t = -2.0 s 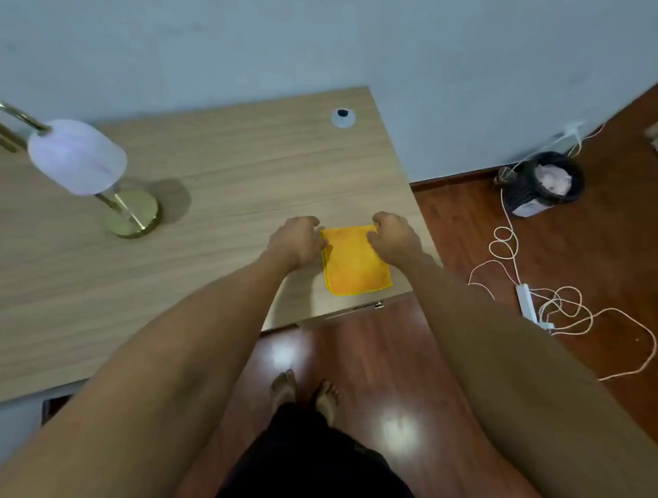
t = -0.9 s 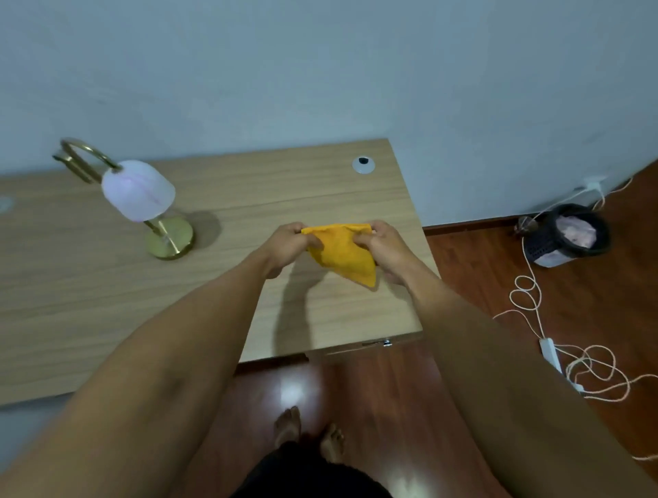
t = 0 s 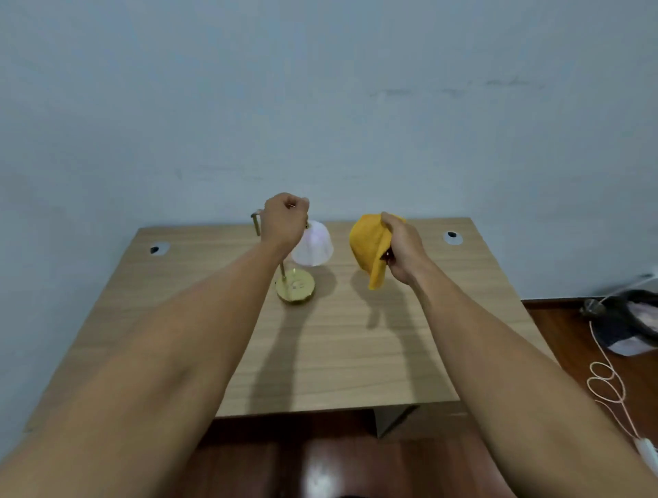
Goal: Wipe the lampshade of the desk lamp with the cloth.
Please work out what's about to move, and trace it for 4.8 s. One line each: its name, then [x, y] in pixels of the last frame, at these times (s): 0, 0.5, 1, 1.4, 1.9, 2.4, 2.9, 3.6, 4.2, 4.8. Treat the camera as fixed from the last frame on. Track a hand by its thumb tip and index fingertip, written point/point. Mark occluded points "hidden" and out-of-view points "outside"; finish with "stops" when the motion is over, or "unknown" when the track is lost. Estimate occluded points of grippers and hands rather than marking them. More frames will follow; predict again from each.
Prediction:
yellow cloth: [370, 244] [328, 243] [303, 224] [316, 252] [309, 241] [303, 239] [316, 282] [302, 255] [320, 276] [314, 277]
left hand: [303, 201]/[305, 214] [275, 233]/[272, 240] [277, 226]/[279, 234] stops
right hand: [382, 218]/[373, 223] [346, 218]/[336, 227] [303, 235]/[313, 217] [328, 238]/[331, 230] [304, 252]/[324, 236] [285, 257]/[299, 236] [328, 274]/[347, 266] [289, 283]/[295, 259] [345, 255]/[342, 256] [346, 265]/[345, 264]

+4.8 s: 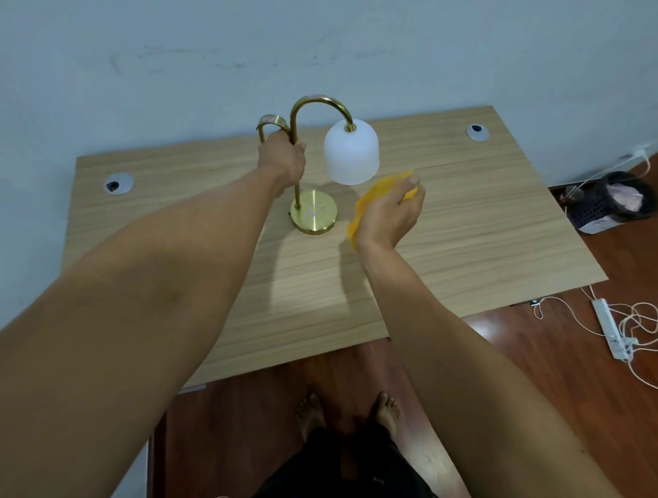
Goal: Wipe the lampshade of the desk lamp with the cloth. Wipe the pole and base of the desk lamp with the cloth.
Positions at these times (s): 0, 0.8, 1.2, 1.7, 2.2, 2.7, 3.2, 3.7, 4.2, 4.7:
yellow cloth: [374, 200] [351, 180] [376, 211] [365, 137] [375, 170] [353, 115] [388, 128] [382, 175] [376, 202] [368, 131]
left hand: [297, 139]/[299, 146] [298, 141]/[300, 148] [299, 142]/[300, 149] [299, 141]/[301, 148] [299, 140]/[301, 149] [301, 140]/[301, 148] [301, 141]/[302, 149] [299, 140]/[300, 147] [300, 140]/[300, 148] [304, 146]/[304, 160]
right hand: [417, 180]/[404, 178] [330, 203]/[338, 187] [402, 170]/[400, 191] [367, 141]/[363, 121] [397, 129]/[364, 142] [363, 79]/[334, 130] [410, 110]/[377, 114] [418, 141]/[379, 148] [431, 164]/[401, 171] [316, 92]/[307, 94]

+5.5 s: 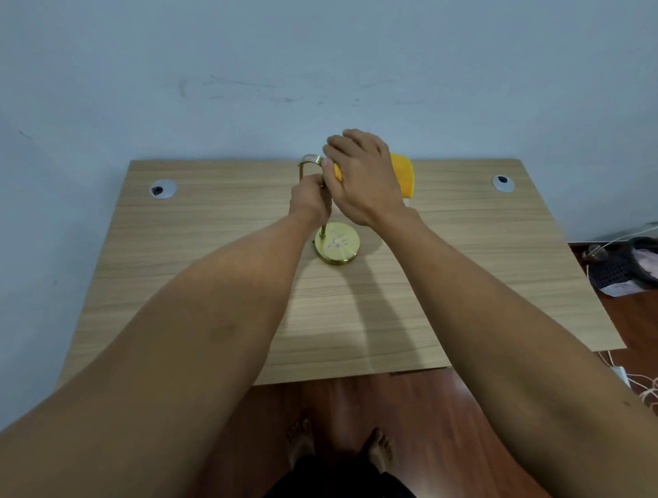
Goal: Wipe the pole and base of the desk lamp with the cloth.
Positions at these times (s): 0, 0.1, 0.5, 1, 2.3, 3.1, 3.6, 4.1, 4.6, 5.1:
yellow cloth: [393, 175] [392, 172] [393, 173] [363, 155] [375, 169] [406, 157] [375, 163] [351, 164] [353, 163] [350, 177]
left hand: [329, 190]/[333, 190] [331, 186]/[335, 193] [320, 188]/[327, 192] [337, 184]/[334, 192] [304, 185]/[306, 179] [334, 198]/[335, 200] stops
right hand: [331, 161]/[330, 159] [338, 169]/[333, 158] [329, 165]/[333, 163] [370, 161]/[361, 149] [371, 168]/[369, 142] [388, 157]/[391, 123] [365, 192]/[348, 169] [346, 190]/[336, 182] [349, 194]/[336, 188] [353, 193]/[341, 184]

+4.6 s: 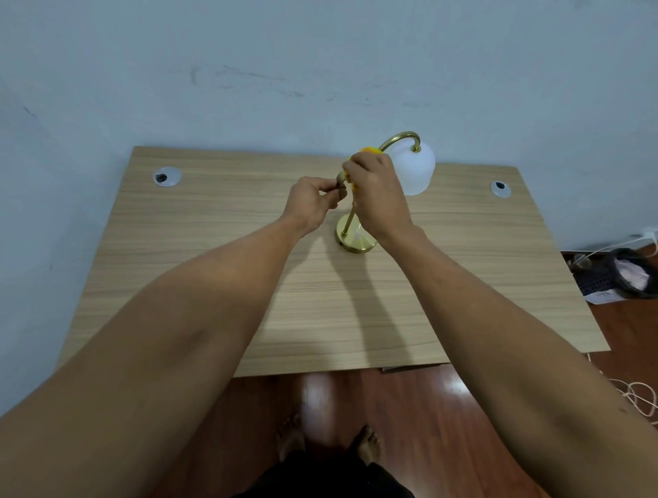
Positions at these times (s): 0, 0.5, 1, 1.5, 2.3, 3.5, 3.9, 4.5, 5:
yellow cloth: [367, 159] [363, 172] [364, 181] [384, 180] [393, 256] [363, 218] [365, 224] stops
left hand: [343, 193]/[345, 190] [344, 193]/[346, 192] [347, 194]/[346, 193] [344, 192]/[345, 192] [336, 189]/[321, 181] [352, 208]/[349, 207] stops
right hand: [362, 189]/[349, 182] [365, 188]/[353, 179] [373, 196]/[357, 183] [400, 184]/[394, 166] [416, 240]/[413, 236] [351, 237]/[341, 220] [358, 245]/[346, 229] [348, 239]/[343, 239] [353, 239]/[347, 238]

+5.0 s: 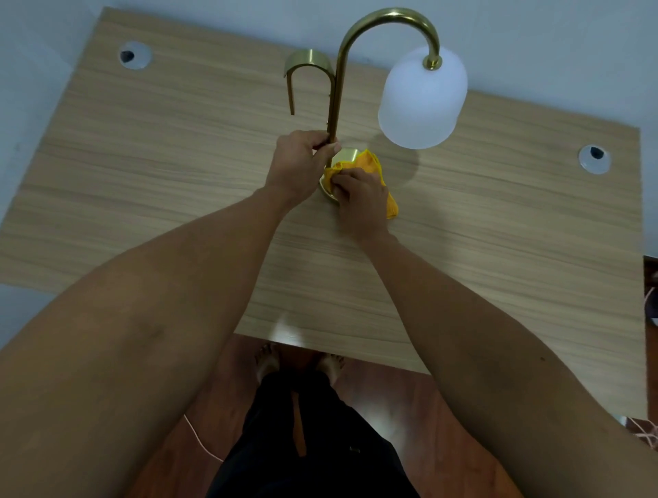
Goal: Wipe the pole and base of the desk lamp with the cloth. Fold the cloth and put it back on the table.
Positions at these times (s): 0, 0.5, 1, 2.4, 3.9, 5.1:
yellow cloth: [364, 175] [370, 163] [357, 182] [355, 162] [324, 228] [333, 222]
left hand: [336, 142]/[338, 145] [338, 144]/[338, 147] [336, 143]/[337, 147] [334, 143]/[334, 147] [309, 152]/[308, 172] [303, 201]/[289, 185]
right hand: [341, 188]/[334, 184] [383, 160]/[375, 162] [343, 215]/[341, 176] [344, 177]/[343, 159] [345, 207]/[320, 203] [376, 210]/[362, 199]

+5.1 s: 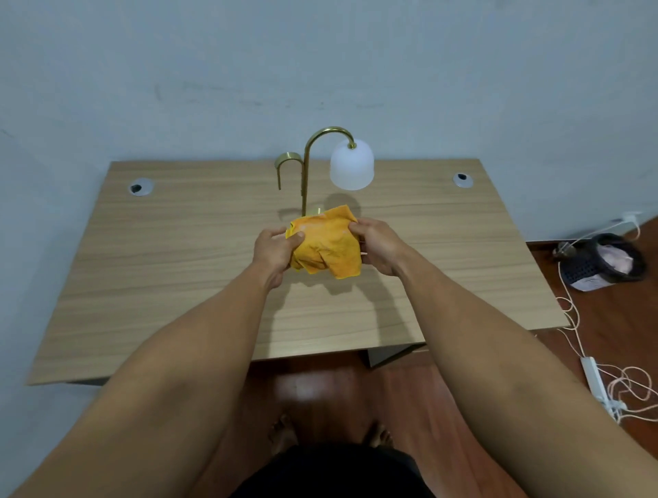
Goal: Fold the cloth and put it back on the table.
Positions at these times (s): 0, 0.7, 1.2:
yellow cloth: [325, 242] [432, 276] [446, 292]
left hand: [303, 234]/[289, 231] [438, 297]/[409, 262] [443, 309]/[422, 271]
right hand: [350, 224]/[339, 222] [453, 261]/[446, 263] [467, 281]/[465, 280]

